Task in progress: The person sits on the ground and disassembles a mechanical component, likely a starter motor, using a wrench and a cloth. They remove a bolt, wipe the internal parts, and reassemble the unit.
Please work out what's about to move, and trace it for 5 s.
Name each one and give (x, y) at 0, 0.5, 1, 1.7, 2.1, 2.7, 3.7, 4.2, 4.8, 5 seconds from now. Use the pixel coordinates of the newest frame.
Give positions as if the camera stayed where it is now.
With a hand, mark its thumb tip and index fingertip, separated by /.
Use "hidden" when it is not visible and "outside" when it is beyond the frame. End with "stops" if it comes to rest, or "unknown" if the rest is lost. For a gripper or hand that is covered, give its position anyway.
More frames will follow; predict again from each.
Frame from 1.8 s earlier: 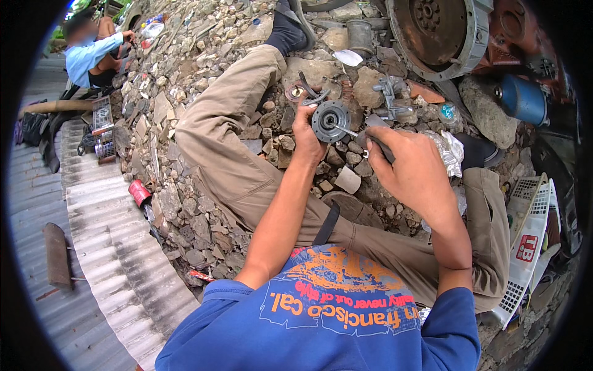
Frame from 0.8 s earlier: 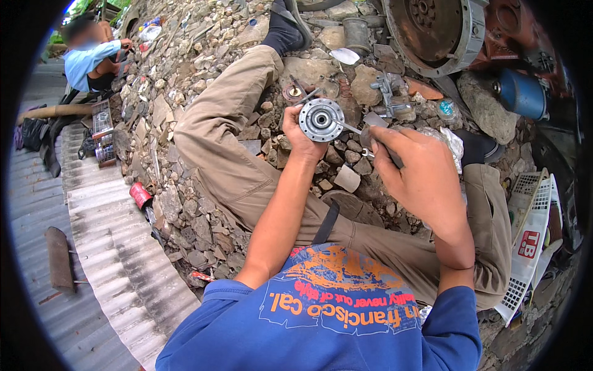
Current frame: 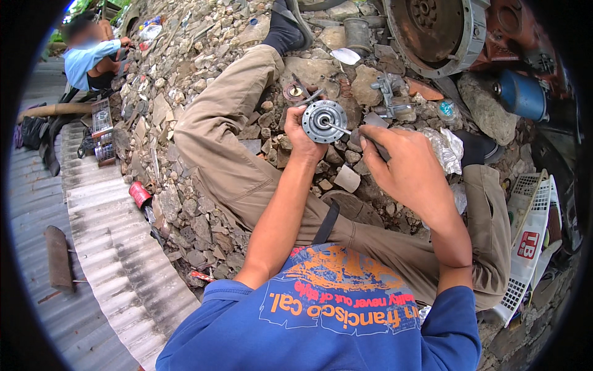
round metal pump housing with lever: (324, 122) (323, 121) (315, 116) (284, 113) (275, 116) (283, 116) (310, 123) (315, 121) (330, 127) (329, 126)
dark-handled screwdriver: (358, 136) (373, 141) (396, 101) (355, 136) (345, 111) stops
reddish diaphragm disc with metal center: (296, 92) (296, 92) (296, 92) (296, 92) (296, 92) (309, 88) (321, 88) (323, 86) (342, 95) (342, 93)
red coil spring: (345, 86) (345, 86) (345, 86) (345, 86) (345, 86) hidden hidden hidden (369, 68) (371, 72)
left hand: (298, 106)/(318, 91) (297, 106)/(319, 93) (290, 105)/(307, 92) (263, 96)/(274, 93) (252, 103)/(262, 98) (261, 106)/(272, 99) (293, 103)/(317, 84) (298, 101)/(323, 91) (319, 105)/(337, 98) (319, 105)/(338, 97)
right hand: (370, 145)/(370, 133) (365, 145)/(367, 135) (406, 100)/(409, 95) (364, 133)/(364, 125) (314, 104)/(312, 91) (321, 96)/(319, 90) (355, 82)/(358, 74) (344, 91)/(348, 82) (369, 70)/(371, 59) (367, 79)/(374, 61)

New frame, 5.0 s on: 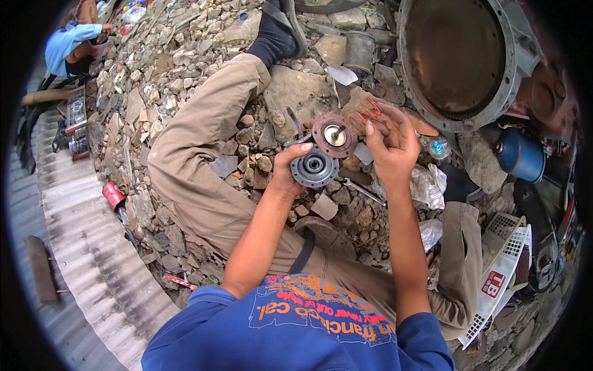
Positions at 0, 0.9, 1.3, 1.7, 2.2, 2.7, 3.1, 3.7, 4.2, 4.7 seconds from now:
round metal pump housing with lever: (314, 166) (314, 170) (313, 170) (312, 170) (313, 165) (318, 167) (318, 162) (327, 149) (371, 116) (431, 65)
reddish diaphragm disc with metal center: (335, 135) (333, 138) (333, 138) (332, 137) (335, 138) (343, 143) (362, 146) (342, 135) (383, 92) (480, 52)
red coil spring: (371, 110) (341, 130) (341, 132) (339, 129) (338, 135) (345, 141) (339, 143) (328, 147) (371, 120) (465, 77)
left hand: (307, 145)/(328, 130) (305, 153)/(320, 123) (304, 154)/(320, 124) (302, 150)/(320, 122) (304, 138)/(327, 133) (314, 140)/(330, 142) (314, 132)/(330, 134) (311, 112)/(338, 113) (340, 67)/(379, 62) outside/(433, 9)
right hand: (366, 125)/(379, 103) (342, 145)/(351, 127) (340, 150)/(366, 114) (355, 156)/(367, 119) (350, 164)/(340, 131) (354, 159)/(348, 129) (366, 150)/(366, 123) (358, 128)/(346, 127) (404, 84)/(398, 99) (490, 44)/(470, 22)

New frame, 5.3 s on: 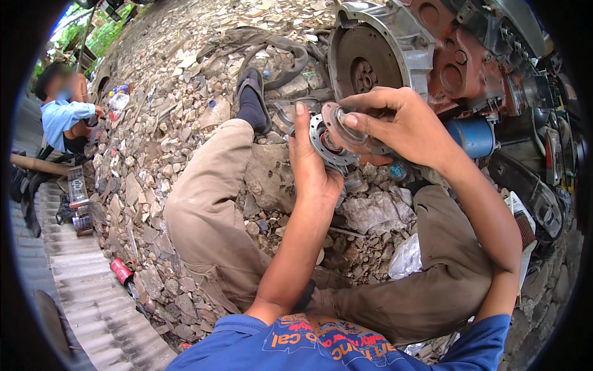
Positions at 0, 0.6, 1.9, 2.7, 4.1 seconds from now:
round metal pump housing with lever: (327, 143) (331, 151) (314, 143) (312, 163) (311, 168)
reddish diaphragm disc with metal center: (350, 128) (353, 142) (341, 141) (317, 144) (315, 146)
left hand: (292, 108)/(327, 106) (306, 118)/(311, 115) (348, 151)/(308, 112) (288, 129)/(320, 117) (255, 140)/(330, 119)
right hand: (350, 122)/(348, 107) (359, 132)/(355, 130) (345, 140)/(346, 133) (331, 197)/(313, 148) (344, 175)/(317, 149)

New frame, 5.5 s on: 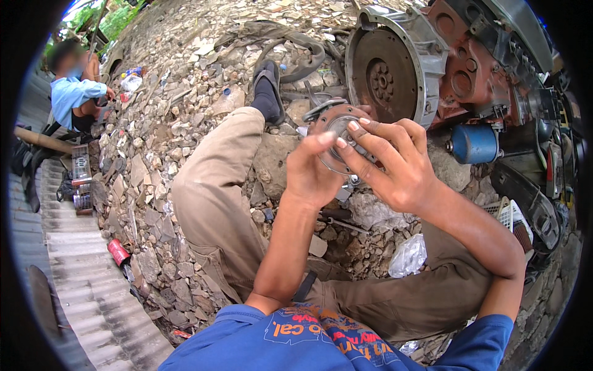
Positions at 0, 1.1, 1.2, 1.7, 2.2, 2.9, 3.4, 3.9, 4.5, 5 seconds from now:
round metal pump housing with lever: (337, 145) (348, 147) (349, 149) (347, 151) (352, 153) (356, 151) (356, 154) (350, 161) stops
reddish diaphragm disc with metal center: (344, 137) (350, 140) (352, 143) (349, 145) (355, 148) (358, 145) (357, 148) (352, 155) stops
left hand: (320, 130)/(356, 112) (343, 132)/(350, 110) (346, 135)/(351, 113) (342, 137)/(355, 122) (349, 137)/(360, 124) (360, 135)/(361, 126) (356, 129)/(361, 128) (355, 150)/(351, 133) stops
right hand: (364, 169)/(345, 143) (362, 145)/(366, 116) (357, 151)/(352, 131) (351, 155)/(348, 144) (366, 148)/(355, 140) (367, 142)/(361, 137) (366, 145)/(364, 145) (362, 156)/(362, 155) (362, 155)/(365, 153) (362, 155)/(364, 150)

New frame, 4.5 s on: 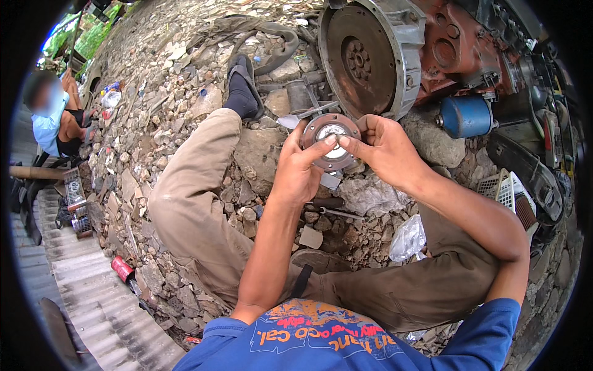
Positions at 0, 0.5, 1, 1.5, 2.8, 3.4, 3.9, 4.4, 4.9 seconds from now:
left hand: (331, 137)/(330, 117) (330, 134)/(327, 117) (320, 130)/(317, 116) (321, 131)/(323, 115) (332, 135)/(330, 119) (330, 133)/(329, 119) (331, 134)/(332, 120) (331, 134)/(333, 120) (326, 132)/(328, 116)
right hand: (341, 142)/(345, 139) (341, 141)/(344, 136) (340, 140)/(341, 138) (343, 138)/(343, 139) (345, 142)/(354, 143) (344, 141)/(354, 143) (344, 146)/(354, 143) (344, 145)/(356, 144) (348, 137)/(352, 136)

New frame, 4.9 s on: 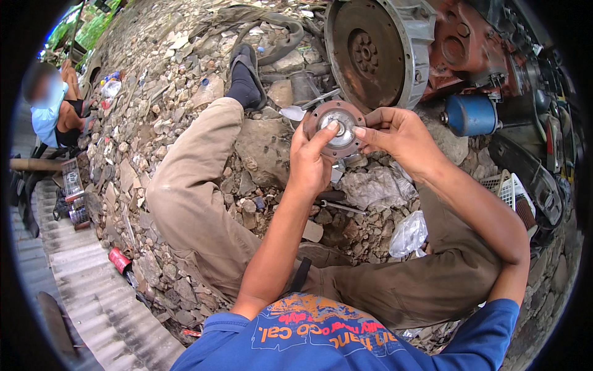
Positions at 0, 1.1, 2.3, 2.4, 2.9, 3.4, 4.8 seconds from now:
round metal pump housing with lever: (335, 136) (286, 140) (293, 160) (292, 157) (294, 157) (302, 160) (301, 138)
reddish diaphragm disc with metal center: (336, 129) (284, 135) (291, 152) (290, 150) (294, 152) (304, 157) (305, 137)
gray metal pump cover with clear bowl: (352, 158) (352, 158) (368, 141) (376, 137) (367, 137) (363, 136) (369, 130)
left hand: (332, 123)/(334, 108) (285, 130)/(287, 120) (289, 150)/(292, 139) (288, 149)/(291, 138) (292, 149)/(297, 135) (302, 152)/(308, 140) (302, 135)/(283, 118)
right hand: (355, 129)/(358, 128) (369, 170)/(373, 159) (400, 173)/(363, 147) (411, 174)/(369, 140) (392, 175)/(379, 130) (410, 150)/(373, 126) (369, 148)/(371, 136)

